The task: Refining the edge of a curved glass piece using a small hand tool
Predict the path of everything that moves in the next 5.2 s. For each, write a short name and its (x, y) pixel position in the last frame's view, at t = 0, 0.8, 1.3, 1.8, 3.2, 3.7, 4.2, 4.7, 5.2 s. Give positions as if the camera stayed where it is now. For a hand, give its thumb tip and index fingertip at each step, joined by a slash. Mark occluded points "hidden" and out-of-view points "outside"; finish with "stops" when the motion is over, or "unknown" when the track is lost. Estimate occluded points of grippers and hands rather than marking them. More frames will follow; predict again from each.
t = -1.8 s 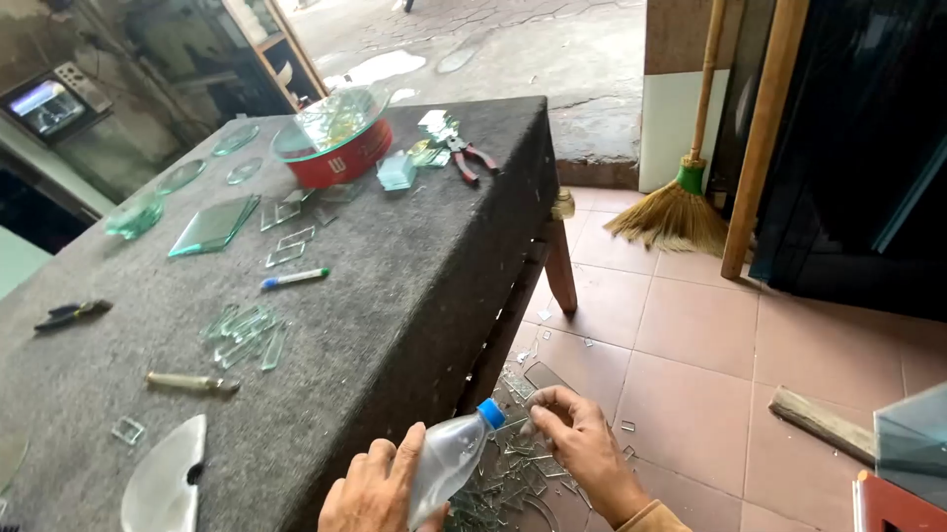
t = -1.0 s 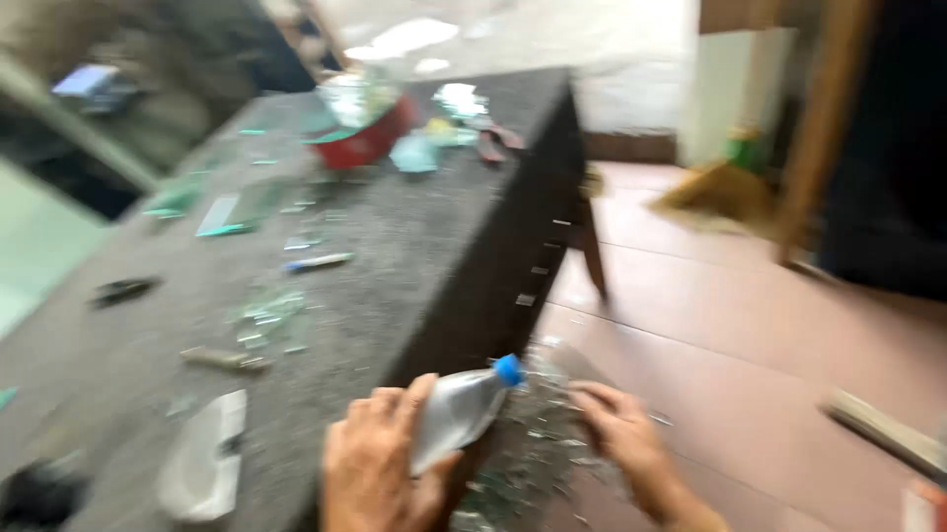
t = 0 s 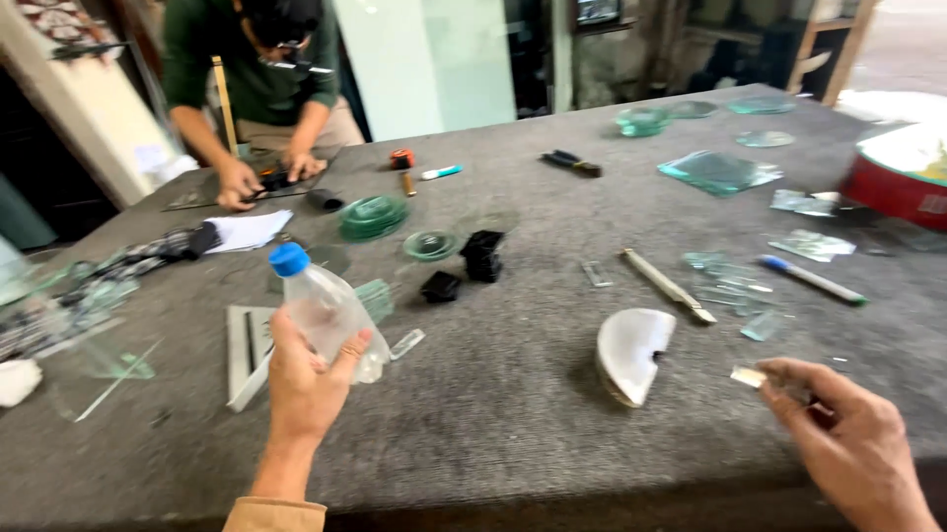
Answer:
clear plastic bottle with blue cap: (331, 315) (328, 353) stops
half-round grey grinding stone: (632, 352) (632, 352) (619, 344) (622, 348) (618, 345) (618, 342) (616, 347) (616, 339) (614, 334)
small clear glass strip: (758, 380) (673, 350) (648, 341) (646, 332) (643, 342) (649, 340) (622, 372) (640, 342) hidden
left hand: (365, 338)/(314, 323) (585, 356)/(581, 362) (616, 369)/(616, 380) (606, 376)/(610, 386) (615, 420)/(603, 312) (618, 418)/(603, 311) (616, 416)/(601, 315) (616, 415)/(601, 314) (616, 415)/(603, 328)
right hand: (768, 395)/(763, 374) (664, 355)/(664, 340) (639, 351)/(636, 335) (635, 347)/(636, 353) (626, 361)/(630, 367) (643, 353)/(641, 349) (637, 356)/(659, 378) (632, 359)/(652, 379) (643, 381)/(644, 378)

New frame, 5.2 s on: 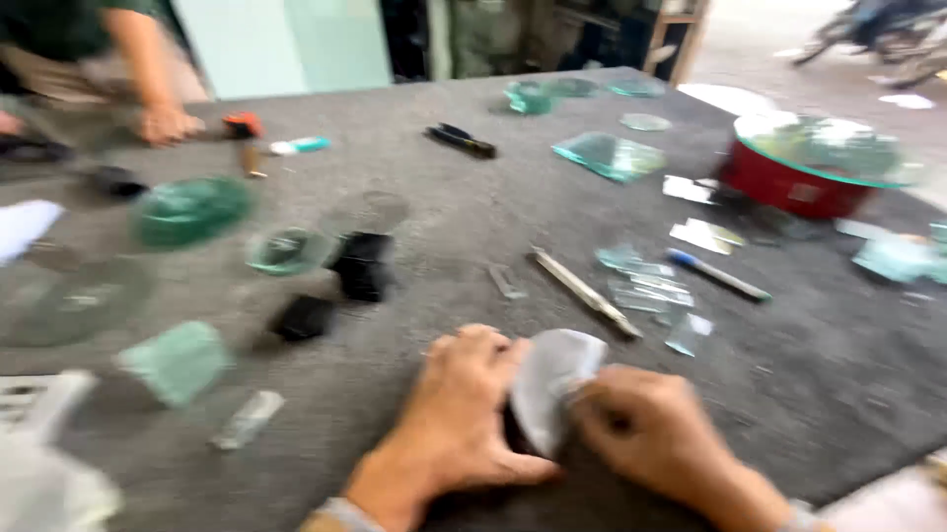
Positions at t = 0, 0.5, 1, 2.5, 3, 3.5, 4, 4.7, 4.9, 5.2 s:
half-round grey grinding stone: (549, 384) (559, 376) (567, 369) (548, 402) (551, 403) (542, 392) (552, 400) (548, 409) (549, 410) (550, 401)
small clear glass strip: hidden hidden hidden (579, 393) (577, 393) (575, 399) (572, 406) (559, 423) (560, 429) (582, 386)

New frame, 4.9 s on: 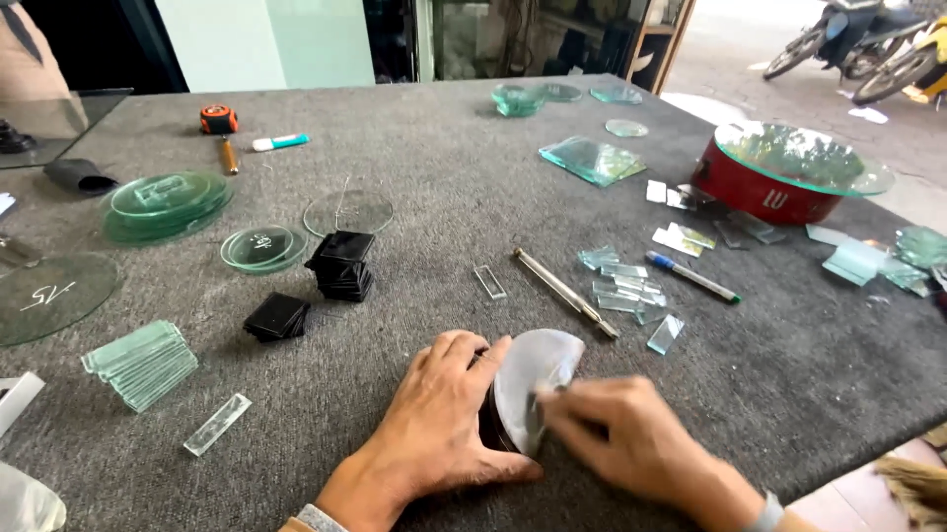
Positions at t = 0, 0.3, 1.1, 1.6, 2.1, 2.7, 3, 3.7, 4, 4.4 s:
half-round grey grinding stone: (528, 384) (529, 375) (525, 367) (532, 365) (528, 381) (524, 378) (524, 377) (529, 377) (528, 385) (531, 369)
small clear glass strip: (539, 402) (560, 360) (558, 354) (568, 358) (578, 362) (566, 355) (572, 361) (552, 384) (538, 416) (546, 385)
right hand: (555, 382)/(588, 411) (555, 387)/(593, 417) (560, 380)/(555, 379) (542, 396)/(563, 410) (587, 352)/(574, 343) (564, 368)/(553, 336) (559, 372)/(551, 336) (552, 393)/(574, 416) (553, 392)/(583, 417) (546, 409)/(544, 403)

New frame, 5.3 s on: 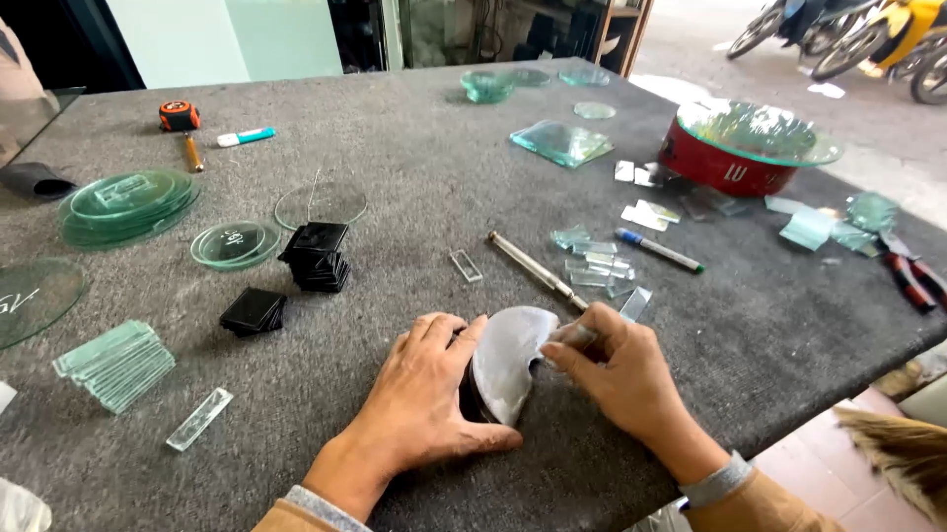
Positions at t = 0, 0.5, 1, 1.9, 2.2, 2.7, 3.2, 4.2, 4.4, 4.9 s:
small clear glass strip: (570, 335) (541, 355) (532, 370) (555, 335) (543, 318) (537, 352) (530, 344) (524, 331) (526, 337) (548, 324)
left hand: (515, 448)/(483, 321) (520, 447)/(485, 320) (517, 448)/(484, 320) (458, 378)/(476, 326) (455, 359)/(471, 322) (510, 442)/(482, 322) (517, 446)/(484, 323) (518, 446)/(484, 321) (487, 424)/(484, 325) (453, 360)/(470, 324)
right hand: (544, 353)/(564, 354) (536, 356)/(541, 357) (531, 367)/(536, 369) (548, 342)/(554, 345) (549, 341)/(532, 324) (536, 354)/(543, 349) (519, 346)/(516, 341) (549, 338)/(523, 352) (549, 343)/(524, 351) (549, 331)/(537, 342)

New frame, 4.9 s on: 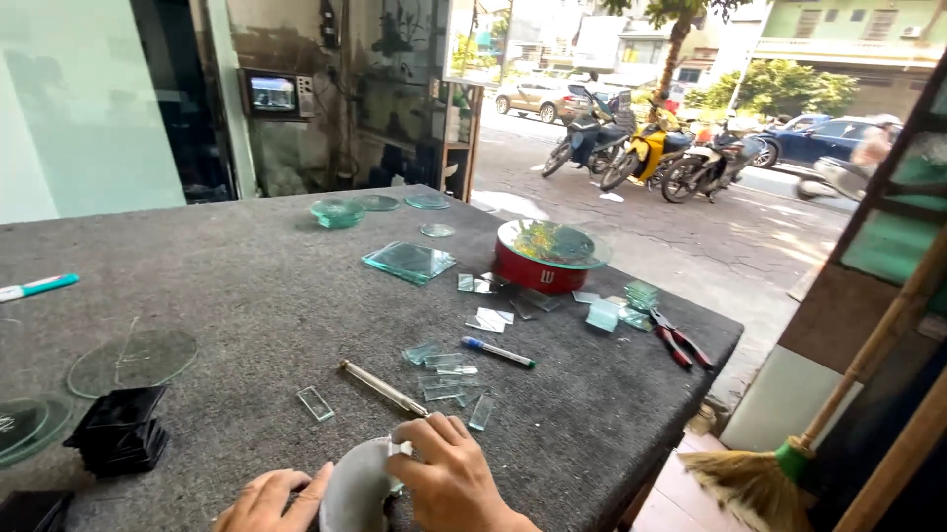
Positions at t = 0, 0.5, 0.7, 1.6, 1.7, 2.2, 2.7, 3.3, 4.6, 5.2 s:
half-round grey grinding stone: (358, 489) (361, 502) (359, 500) (363, 504) (359, 503) (357, 504) (355, 500) (354, 514) (358, 502) (354, 505)
small clear glass strip: (400, 451) (396, 480) (396, 477) (348, 526) (385, 480) (388, 473) (390, 467) (353, 488) (388, 447) (369, 485)
left hand: (313, 510)/(329, 463) outside/(335, 457) outside/(334, 457) outside/(334, 460) outside/(335, 458) outside/(333, 459) outside/(338, 455) (348, 498)/(346, 474) (327, 527)/(326, 474) (336, 531)/(333, 471)
right hand: (401, 457)/(391, 472) (415, 477)/(388, 475) (410, 483)/(395, 475) (389, 495)/(366, 504) (393, 477)/(376, 483) (381, 485)/(361, 501) (403, 448)/(400, 448) (371, 506)/(371, 500) (400, 459)/(391, 442) (382, 489)/(370, 478)

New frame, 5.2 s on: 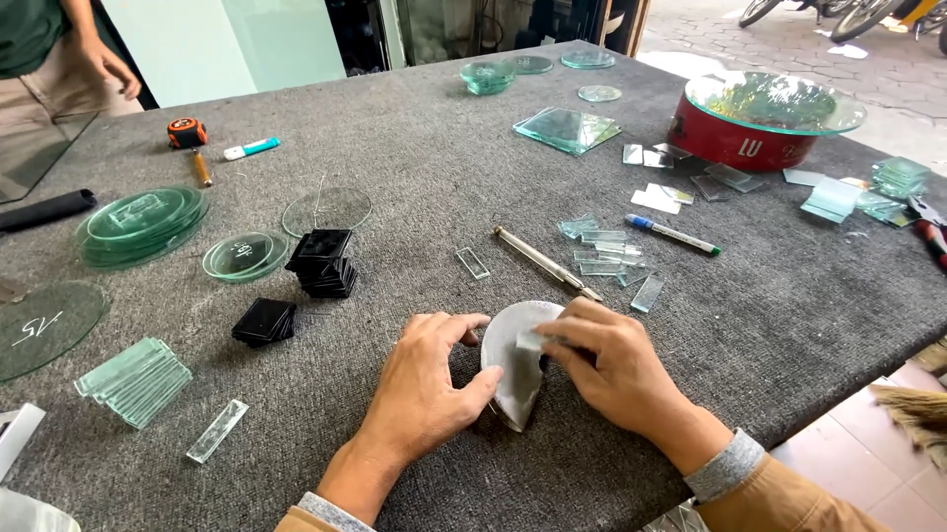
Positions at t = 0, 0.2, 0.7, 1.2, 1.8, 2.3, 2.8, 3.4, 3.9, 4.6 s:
half-round grey grinding stone: (512, 358) (513, 356) (515, 354) (525, 357) (515, 360) (517, 335) (524, 358) stops
small clear glass strip: (531, 341) (544, 336) (694, 281) stops
small clear glass strip: (647, 294) (647, 294) (647, 294) (599, 324) (535, 365) (549, 332) (553, 358) (534, 375) (559, 327) (547, 344)
left hand: (496, 375)/(492, 324) (498, 380)/(496, 327) (509, 389)/(492, 309) (495, 358)/(488, 309) (480, 343)/(485, 316) (477, 341)/(491, 319) (489, 351)/(497, 329) (484, 355)/(496, 333) stops
right hand: (540, 348)/(529, 337) (544, 347)/(534, 343) (682, 283)/(694, 263) (637, 312)/(652, 281) (524, 379)/(525, 352) (515, 377)/(522, 354) (544, 364)/(543, 335) (521, 387)/(525, 360) (536, 375)/(535, 354) (522, 386)/(526, 366)

